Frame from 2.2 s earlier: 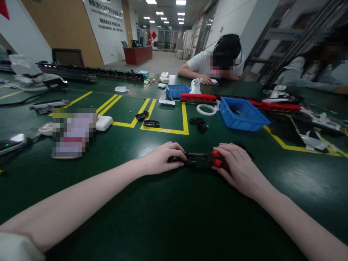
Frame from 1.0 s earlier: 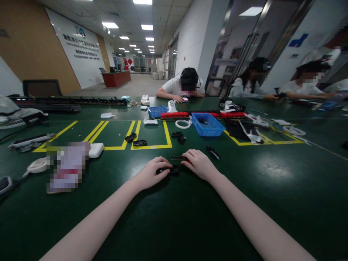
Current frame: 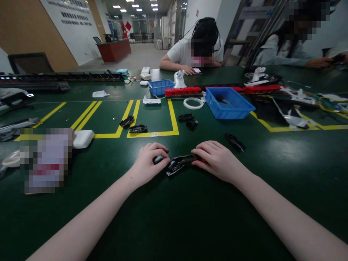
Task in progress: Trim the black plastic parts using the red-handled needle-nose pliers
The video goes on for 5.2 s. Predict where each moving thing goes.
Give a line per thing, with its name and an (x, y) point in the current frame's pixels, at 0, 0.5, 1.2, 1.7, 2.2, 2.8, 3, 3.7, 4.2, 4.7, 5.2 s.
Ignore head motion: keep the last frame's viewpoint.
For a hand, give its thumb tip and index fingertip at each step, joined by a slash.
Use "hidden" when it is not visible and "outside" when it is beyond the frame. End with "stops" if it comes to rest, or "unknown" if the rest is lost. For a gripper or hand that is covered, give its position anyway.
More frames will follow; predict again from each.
black plastic part: (175, 167) (176, 168) (174, 164) (170, 164) (170, 164) (168, 164) stops
left hand: (169, 158)/(168, 161) (167, 162)/(166, 165) (169, 154)/(168, 158) (203, 235)/(216, 234) unknown
right hand: (193, 160)/(191, 154) (192, 162)/(190, 155) (189, 163)/(186, 153) (195, 158)/(191, 151) (196, 159)/(194, 149) (199, 151)/(198, 151) (202, 148)/(200, 148) (200, 151)/(196, 150) stops

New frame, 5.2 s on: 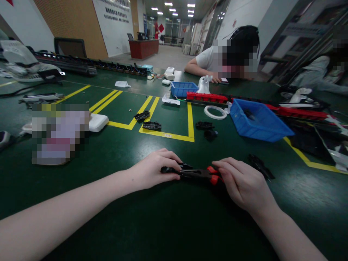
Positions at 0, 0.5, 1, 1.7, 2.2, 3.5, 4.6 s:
right hand: (221, 168)/(212, 166) (220, 169)/(215, 168) (207, 182)/(211, 167) (208, 178)/(212, 170) stops

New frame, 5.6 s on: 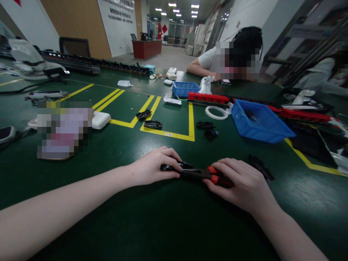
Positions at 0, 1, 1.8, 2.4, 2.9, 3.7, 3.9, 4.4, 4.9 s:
left hand: (178, 176)/(182, 173) (179, 176)/(183, 173) (178, 177)/(184, 173) (178, 177)/(183, 175) (179, 176)/(184, 173) (178, 177)/(183, 174) (178, 178)/(182, 174) (178, 177)/(183, 170) (179, 184)/(189, 167)
right hand: (208, 178)/(212, 168) (219, 167)/(217, 167) (216, 168)/(215, 169) (215, 169)/(214, 169) (220, 167)/(214, 167) (219, 169)/(215, 169) (217, 169)/(214, 170) (215, 171)/(211, 168) (214, 171)/(210, 170)

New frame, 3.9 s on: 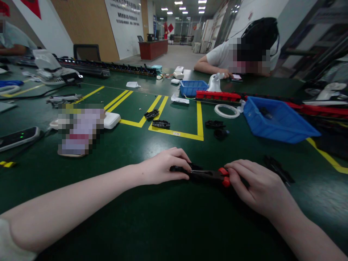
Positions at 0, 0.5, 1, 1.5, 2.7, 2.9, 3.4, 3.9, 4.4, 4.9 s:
red-handled needle-nose pliers: (225, 177) (222, 177) (220, 180) (221, 181) (219, 181) (221, 179) (218, 179) (226, 176) (225, 170) (224, 166)
black plastic part: (185, 169) (183, 169) (184, 174) (183, 175) (183, 176) (183, 174) stops
left hand: (187, 178)/(191, 174) (187, 177)/(193, 170) (189, 184)/(198, 167) (192, 191)/(194, 172) (191, 190)/(195, 172) (192, 189)/(196, 171) (192, 189)/(195, 170) (190, 187)/(194, 169) stops
right hand: (229, 170)/(225, 171) (227, 172)/(222, 169) (226, 172)/(221, 171) (227, 172)/(221, 169) (226, 174)/(219, 172) (227, 173)/(221, 172) (224, 173)/(220, 171) (232, 171)/(227, 167) (229, 165)/(226, 165) (226, 163)/(225, 161)

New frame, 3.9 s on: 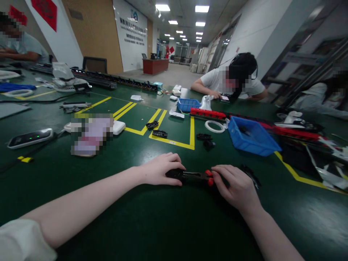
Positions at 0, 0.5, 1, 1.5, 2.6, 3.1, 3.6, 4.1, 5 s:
red-handled needle-nose pliers: (209, 178) (209, 174) (209, 171) (208, 172) (208, 175) (206, 175) (209, 176) (203, 173) (209, 165)
black plastic part: (177, 174) (177, 174) (176, 173) (175, 174) (176, 178) (176, 174) (177, 175) (177, 173) (179, 166)
left hand: (181, 185)/(185, 171) (180, 186)/(184, 171) (179, 186)/(183, 170) (179, 186)/(185, 169) (173, 185)/(178, 178) (175, 180)/(180, 170) (176, 181)/(183, 172) (175, 175)/(183, 171) (180, 169)/(180, 168)
right hand: (213, 173)/(211, 171) (211, 169)/(211, 170) (210, 168)/(210, 167) (209, 171)/(210, 165) (207, 182)/(214, 163) (210, 190)/(217, 165) (221, 177)/(223, 163) (210, 180)/(213, 168) (212, 178)/(214, 162)

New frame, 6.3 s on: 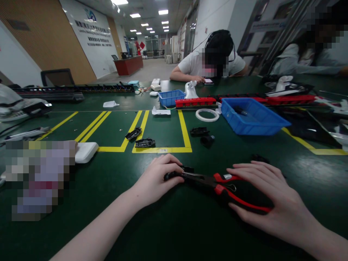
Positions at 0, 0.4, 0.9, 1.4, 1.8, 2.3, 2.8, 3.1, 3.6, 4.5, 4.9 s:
left hand: (182, 178)/(185, 176) (182, 177)/(185, 176) (182, 179)/(184, 179) (182, 183)/(185, 178) (182, 182)/(184, 179) (183, 181)/(186, 168) (183, 181)/(183, 178) (182, 182)/(183, 179) (182, 183)/(181, 180) stops
right hand: (231, 199)/(227, 171) (231, 200)/(225, 172) (230, 200)/(225, 173) (230, 201)/(225, 175) (233, 199)/(225, 173) (231, 199)/(225, 174) (231, 201)/(224, 175) (234, 200)/(225, 173) (231, 201)/(224, 175) (230, 204)/(221, 174) (231, 206)/(223, 178)

